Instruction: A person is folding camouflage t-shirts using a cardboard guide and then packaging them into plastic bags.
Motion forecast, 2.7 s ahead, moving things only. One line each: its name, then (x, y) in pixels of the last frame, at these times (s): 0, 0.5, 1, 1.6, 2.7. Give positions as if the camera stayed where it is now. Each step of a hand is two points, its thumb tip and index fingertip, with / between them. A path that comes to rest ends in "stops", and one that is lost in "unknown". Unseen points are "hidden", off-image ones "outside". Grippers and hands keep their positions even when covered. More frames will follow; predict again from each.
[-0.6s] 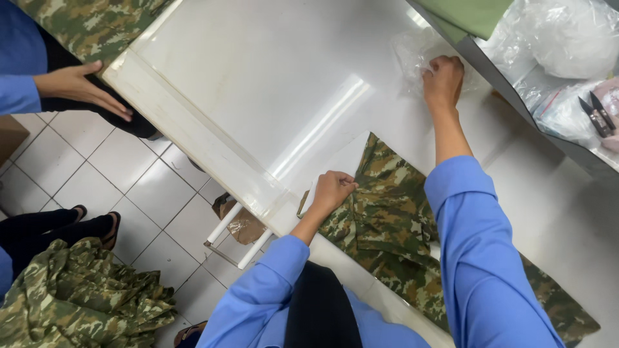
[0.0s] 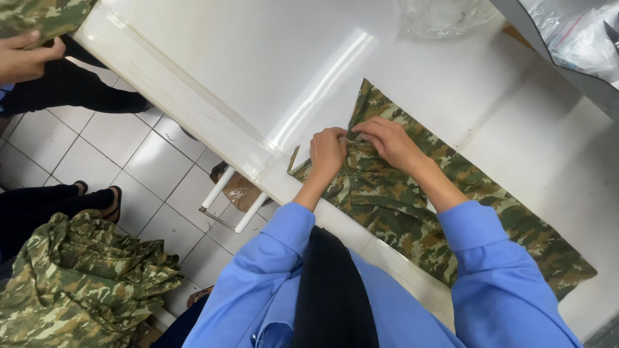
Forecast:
camouflage t-shirt: (435, 208) (430, 203) (461, 228) (477, 234) (468, 246)
small clear plastic clip: (353, 140) (340, 139) hidden hidden (383, 157)
left hand: (348, 145)/(348, 140) (345, 148)/(337, 132) (368, 100)/(357, 103) (400, 131)/(398, 115) (453, 234)/(456, 229)
right hand: (364, 139)/(357, 136) (346, 134)/(345, 137) (479, 215)/(485, 201) (518, 272)/(531, 267) (582, 341)/(575, 336)

